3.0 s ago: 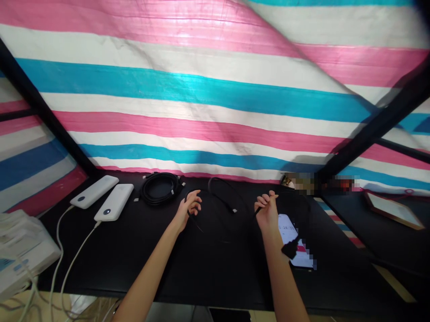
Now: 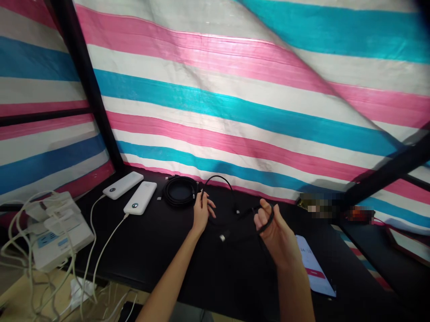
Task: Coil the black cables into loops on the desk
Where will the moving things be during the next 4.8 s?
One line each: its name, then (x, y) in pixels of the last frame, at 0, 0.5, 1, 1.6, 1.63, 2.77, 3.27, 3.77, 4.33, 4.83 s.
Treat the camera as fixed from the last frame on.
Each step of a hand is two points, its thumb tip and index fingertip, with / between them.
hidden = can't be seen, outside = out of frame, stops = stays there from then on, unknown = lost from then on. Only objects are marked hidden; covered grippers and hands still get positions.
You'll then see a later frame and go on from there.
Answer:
black HDMI cable: (239, 222) (243, 206) (246, 209) (239, 211) (239, 211) (232, 230) (225, 228) (236, 257) (209, 226) (232, 284)
left hand: (205, 194)/(208, 196) (186, 193)/(190, 194) (186, 193)/(191, 193) (191, 192)/(196, 191) (191, 192)/(196, 191) (226, 233)/(225, 227) (234, 245)/(235, 246) (259, 303)/(260, 252) (197, 235)/(206, 223) (199, 284)/(225, 284)
right hand: (276, 203)/(259, 203) (308, 243)/(276, 235) (313, 244)/(299, 225) (281, 229)/(267, 220) (282, 229)/(265, 220) (243, 281)/(249, 254) (239, 245)/(236, 220) unknown

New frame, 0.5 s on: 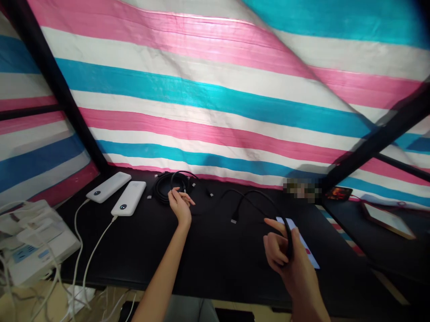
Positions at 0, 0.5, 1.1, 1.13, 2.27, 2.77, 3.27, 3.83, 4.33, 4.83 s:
black HDMI cable: (232, 197) (234, 199) (229, 202) (229, 201) (221, 221) (215, 220) (224, 248) (195, 221) (219, 275) (233, 243)
left hand: (175, 189)/(180, 189) (175, 189)/(180, 188) (180, 187)/(185, 186) (180, 187)/(185, 186) (216, 225)/(216, 219) (223, 235)/(225, 236) (245, 289)/(248, 239) (183, 231)/(193, 217) (183, 281)/(210, 277) (209, 243)/(207, 238)
right hand: (292, 226)/(263, 221) (297, 226)/(284, 209) (268, 215)/(256, 208) (269, 215)/(254, 208) (234, 268)/(238, 242) (227, 235)/(225, 211) unknown

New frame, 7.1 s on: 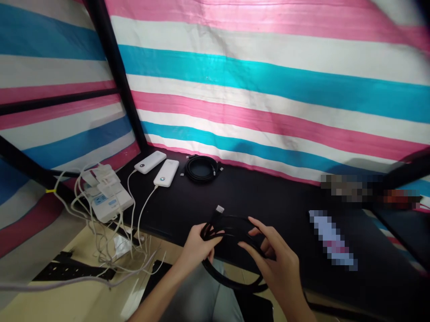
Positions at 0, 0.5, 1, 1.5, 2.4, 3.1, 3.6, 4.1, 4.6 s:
black HDMI cable: (235, 252) (245, 256) (240, 255) (235, 247) (231, 252) (233, 262) (236, 259) (253, 243) (277, 236)
left hand: (226, 233)/(217, 238) (235, 240)/(234, 240) (229, 256)/(236, 253) (222, 233)/(216, 242) (226, 237)/(229, 236) (230, 239)/(228, 250) (229, 231)/(224, 249) (235, 226)/(225, 229) (251, 222)/(244, 240)
right hand: (246, 241)/(250, 220) (249, 245)/(246, 230) (233, 247)/(232, 239) (240, 242)/(264, 215) (248, 233)/(249, 227) (247, 236)/(259, 258) (256, 261)/(251, 234) (277, 237)/(273, 223) (317, 238)/(315, 257)

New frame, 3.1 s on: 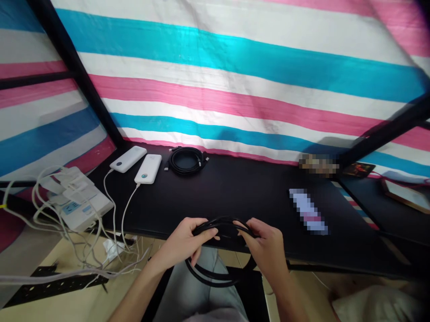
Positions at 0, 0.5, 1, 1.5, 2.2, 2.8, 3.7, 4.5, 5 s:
black HDMI cable: (222, 250) (225, 247) (240, 230) (262, 219) (240, 231) (238, 182) (231, 166) stops
left hand: (218, 229)/(217, 239) (216, 222)/(213, 240) (221, 215)/(212, 219) (236, 210)/(231, 228) (235, 206)/(230, 216) (225, 181)/(228, 178) (231, 181)/(232, 175) (237, 184)/(238, 177) (226, 178)/(224, 173)
right hand: (234, 223)/(246, 241) (244, 246)/(238, 220) (261, 220)/(258, 207) (297, 216)/(295, 232) (257, 215)/(252, 214) (251, 179)/(250, 183) (248, 176)/(248, 169) (247, 180)/(245, 172) (245, 181)/(242, 175)

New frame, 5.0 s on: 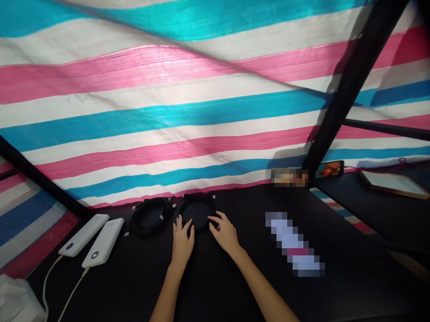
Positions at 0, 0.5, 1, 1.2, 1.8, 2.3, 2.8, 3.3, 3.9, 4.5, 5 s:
left hand: (192, 226)/(192, 219) (186, 223)/(189, 221) (200, 227)/(199, 240) (206, 230)/(204, 243) (204, 227)/(205, 232) (200, 230)/(204, 228) (206, 234)/(210, 233) (207, 234)/(211, 232) (212, 232)/(216, 232) stops
right hand: (212, 224)/(208, 217) (215, 226)/(210, 220) (217, 222)/(211, 214) (216, 220)/(210, 211) (215, 215)/(216, 210) (224, 212)/(221, 215) (230, 207)/(240, 226) (227, 209)/(238, 225) (218, 218)/(218, 209) (214, 221)/(213, 213) (221, 217)/(220, 211)

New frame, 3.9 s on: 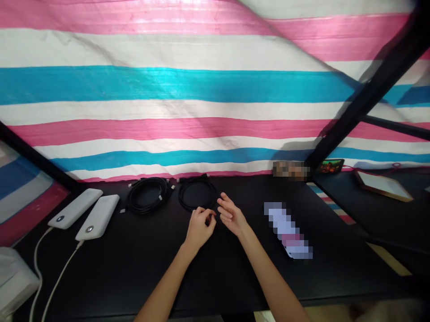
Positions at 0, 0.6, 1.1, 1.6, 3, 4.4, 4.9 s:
black HDMI cable: (148, 195) (148, 195) (148, 195) (148, 195) (148, 195) (182, 265) (183, 261)
left hand: (213, 216)/(216, 216) (212, 216)/(215, 218) (211, 216)/(215, 216) (180, 205)/(181, 201) (155, 188)/(151, 194) (202, 280)/(202, 275) (166, 239)/(159, 239)
right hand: (222, 203)/(222, 195) (217, 206)/(216, 198) (224, 203)/(224, 196) (233, 199)/(233, 196) (231, 193)/(231, 192) (209, 203)/(201, 207) (205, 215)/(206, 218)

